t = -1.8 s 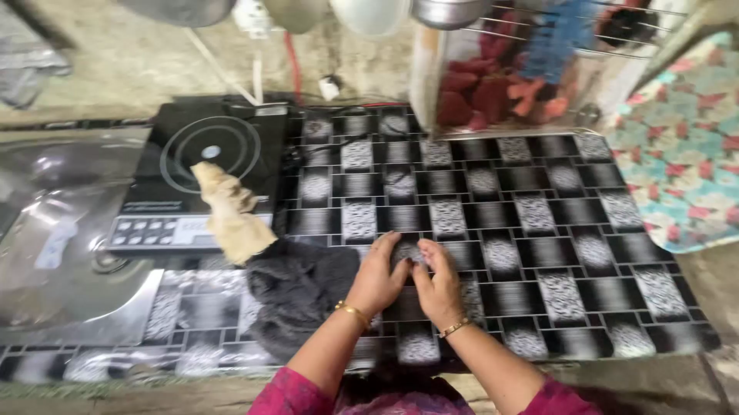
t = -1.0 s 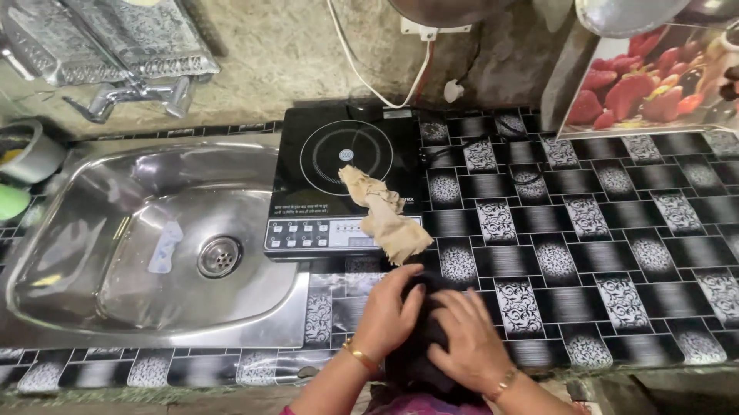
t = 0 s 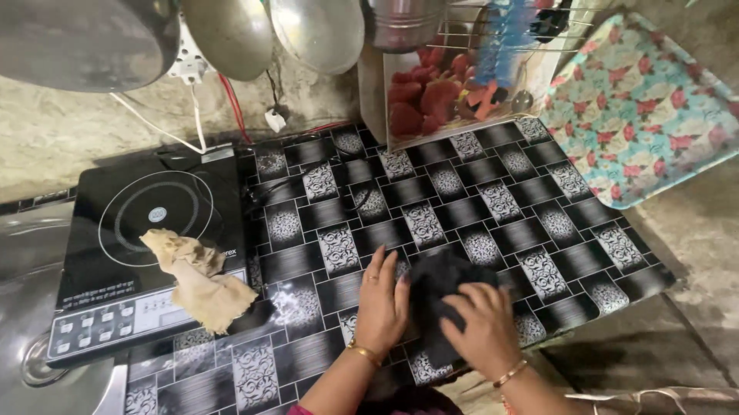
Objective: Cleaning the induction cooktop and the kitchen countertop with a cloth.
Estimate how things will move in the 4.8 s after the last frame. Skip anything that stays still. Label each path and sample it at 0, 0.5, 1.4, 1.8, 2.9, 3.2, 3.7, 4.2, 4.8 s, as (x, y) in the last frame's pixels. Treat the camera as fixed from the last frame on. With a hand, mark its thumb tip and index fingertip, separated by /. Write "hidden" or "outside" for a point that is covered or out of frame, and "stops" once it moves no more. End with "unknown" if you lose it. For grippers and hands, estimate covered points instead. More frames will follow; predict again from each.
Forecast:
dark grey cloth: (448, 294) (417, 231) (470, 166) (406, 278) (379, 265) (301, 350) (198, 389) (337, 327) (304, 351)
left hand: (403, 281)/(393, 254) (409, 270)/(393, 244) (413, 275)/(395, 248) (354, 301)/(334, 272) (263, 357)/(244, 327) (219, 399)/(199, 365) outside outside/(151, 394) outside/(176, 384)
right hand: (444, 321)/(448, 296) (406, 259)/(402, 231) (450, 176)/(462, 152) (404, 313)/(388, 279) (369, 295)/(363, 264) (290, 390)/(272, 355) outside (320, 366)/(315, 326) (306, 383)/(284, 354)

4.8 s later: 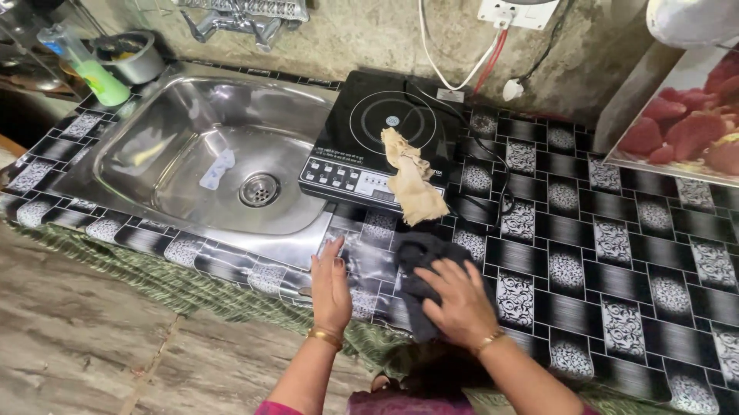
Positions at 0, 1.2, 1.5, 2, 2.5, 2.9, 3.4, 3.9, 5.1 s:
dark grey cloth: (433, 279) (413, 284) (491, 292) (488, 203) (542, 264) (458, 234) (594, 251) (466, 270) (560, 279)
left hand: (338, 262)/(342, 239) (362, 266)/(362, 246) (434, 279)/(436, 258) (437, 277)/(432, 252) (438, 275)/(432, 250) (437, 275)/(417, 241) (433, 274)/(419, 243) (427, 273)/(414, 243) (426, 270)/(418, 245)
right hand: (426, 302)/(420, 270) (415, 317)/(399, 284) (498, 321)/(480, 290) (480, 228)/(480, 200) (539, 287)/(533, 257) (438, 262)/(439, 233) (577, 273)/(584, 245) (451, 301)/(442, 269) (561, 302)/(552, 270)

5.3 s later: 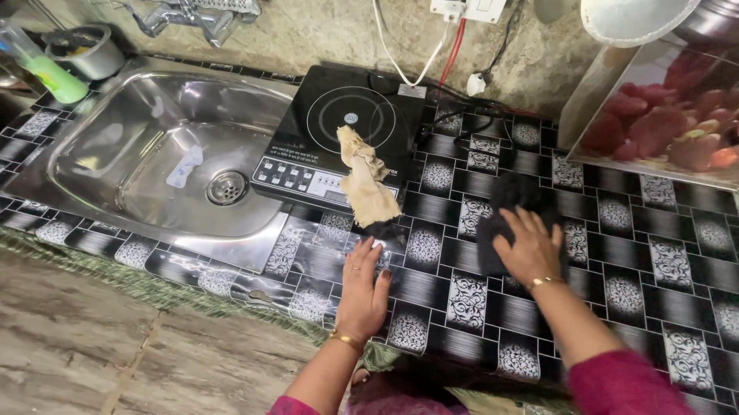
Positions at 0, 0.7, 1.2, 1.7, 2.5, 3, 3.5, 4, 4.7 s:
dark grey cloth: (517, 221) (551, 276) (453, 279) (352, 284) (398, 266) (438, 266) (455, 186) stops
beige rag: (366, 178) (366, 178) (366, 178) (366, 178) (366, 178) (366, 178) (366, 178) (366, 178) (395, 250)
black induction cooktop: (343, 139) (343, 139) (343, 139) (343, 139) (343, 139) (343, 139) (339, 133) (348, 147) (358, 207)
left hand: (386, 272)/(379, 246) (379, 267)/(377, 244) (367, 267)/(370, 239) (322, 258)/(327, 228) (328, 259)/(335, 235) (327, 249)/(330, 228) (307, 188)/(310, 192) (326, 202)/(322, 208) (293, 268)/(279, 254)
right hand: (499, 237)/(506, 210) (547, 298)/(543, 265) (428, 293)/(445, 264) (333, 320)/(333, 284) (376, 276)/(399, 247) (435, 295)/(434, 265) (404, 182)/(415, 158) (400, 190)/(427, 173) (422, 249)/(433, 225)

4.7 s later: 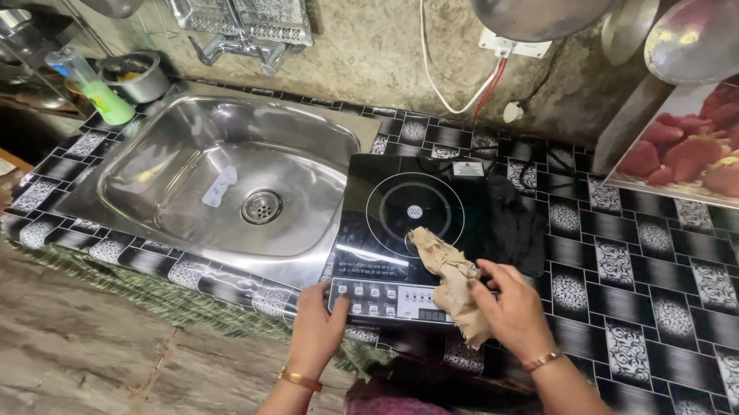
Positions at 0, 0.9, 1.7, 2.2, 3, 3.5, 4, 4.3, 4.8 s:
dark grey cloth: (515, 228) (515, 228) (515, 228) (515, 228) (510, 207) (439, 231) (375, 186) (392, 273) (386, 191)
beige rag: (453, 282) (406, 267) (382, 184) (495, 259) (560, 258) stops
black induction cooktop: (411, 239) (407, 236) (411, 222) (418, 230) (438, 232) (435, 232) (431, 231) (436, 230) (434, 222)
left hand: (344, 298)/(328, 283) (369, 260)/(365, 245) (353, 252)/(348, 244) (376, 262)/(365, 233) (409, 260)/(398, 236) (353, 241)/(364, 239) (366, 253)/(369, 242) (338, 243)/(372, 236) (329, 242)/(368, 237)
right hand: (476, 281)/(484, 257) (448, 236)/(441, 205) (367, 198)/(358, 178) (486, 287)/(475, 260) (503, 230)/(499, 217) (454, 257)/(432, 232) (362, 207)/(362, 185) (394, 312)/(384, 286) (376, 209)/(373, 196)

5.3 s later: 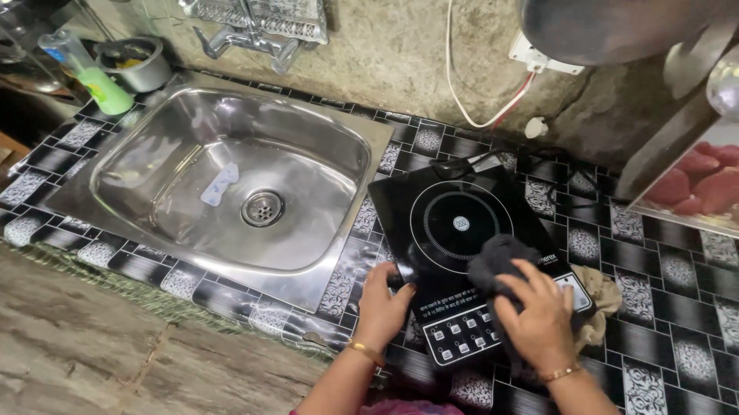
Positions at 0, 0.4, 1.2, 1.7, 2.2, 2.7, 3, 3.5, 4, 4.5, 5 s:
dark grey cloth: (510, 279) (454, 284) (489, 182) (415, 229) (416, 195) (495, 231) (408, 240) (525, 258) (467, 325) (478, 294) (479, 353)
black induction cooktop: (473, 254) (461, 251) (457, 255) (452, 248) (455, 250) (453, 246) (452, 245) (452, 245) (453, 250) (452, 250) (478, 251)
left hand: (412, 287)/(398, 268) (391, 265)/(393, 266) (385, 266)/(374, 257) (380, 264)/(371, 260) (380, 262)/(377, 256) (380, 264)/(380, 258) (376, 266)/(377, 255) (378, 261)/(374, 252) (377, 259)/(374, 247) (388, 284)/(397, 277) (366, 278)/(368, 266)
right hand: (496, 303)/(498, 280) (432, 305)/(435, 281) (467, 183)/(472, 170) (408, 245)/(401, 225) (402, 214)/(401, 196) (479, 240)/(477, 220) (392, 265)/(391, 241) (505, 272)/(504, 252) (474, 363)/(466, 337) (455, 319)/(460, 295) (480, 380)/(476, 361)

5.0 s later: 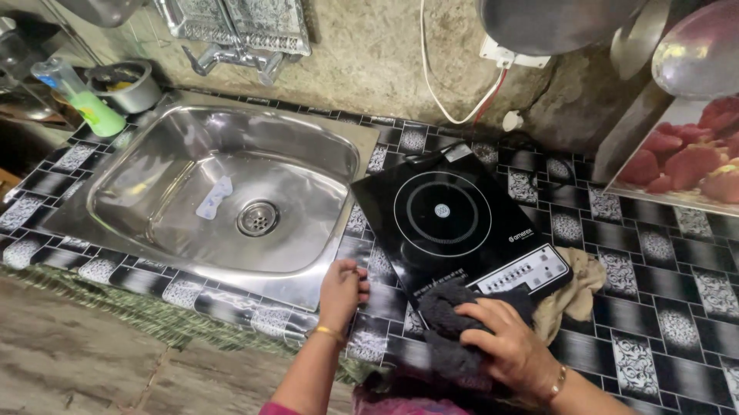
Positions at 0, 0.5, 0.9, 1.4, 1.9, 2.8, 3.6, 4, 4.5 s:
dark grey cloth: (464, 329) (385, 288) (365, 192) (355, 173) (440, 147) (474, 278) (468, 226) (420, 297) (413, 262)
black induction cooktop: (457, 236) (437, 230) (428, 225) (431, 228) (434, 230) (435, 237) (437, 239) (445, 242) (445, 247)
left hand: (355, 276)/(357, 264) (340, 274)/(378, 273) (391, 288)/(371, 262) (396, 284)/(374, 257) (392, 283)/(368, 261) (385, 284)/(362, 265) (375, 278)/(366, 262) (345, 266)/(368, 258) (356, 267)/(382, 265)
right hand: (470, 358)/(464, 339) (393, 318)/(381, 295) (370, 219)/(351, 194) (360, 202)/(344, 186) (450, 166)/(441, 148) (464, 315)/(453, 285) (454, 244)/(447, 224) (421, 336)/(407, 309) (407, 290)/(398, 264)

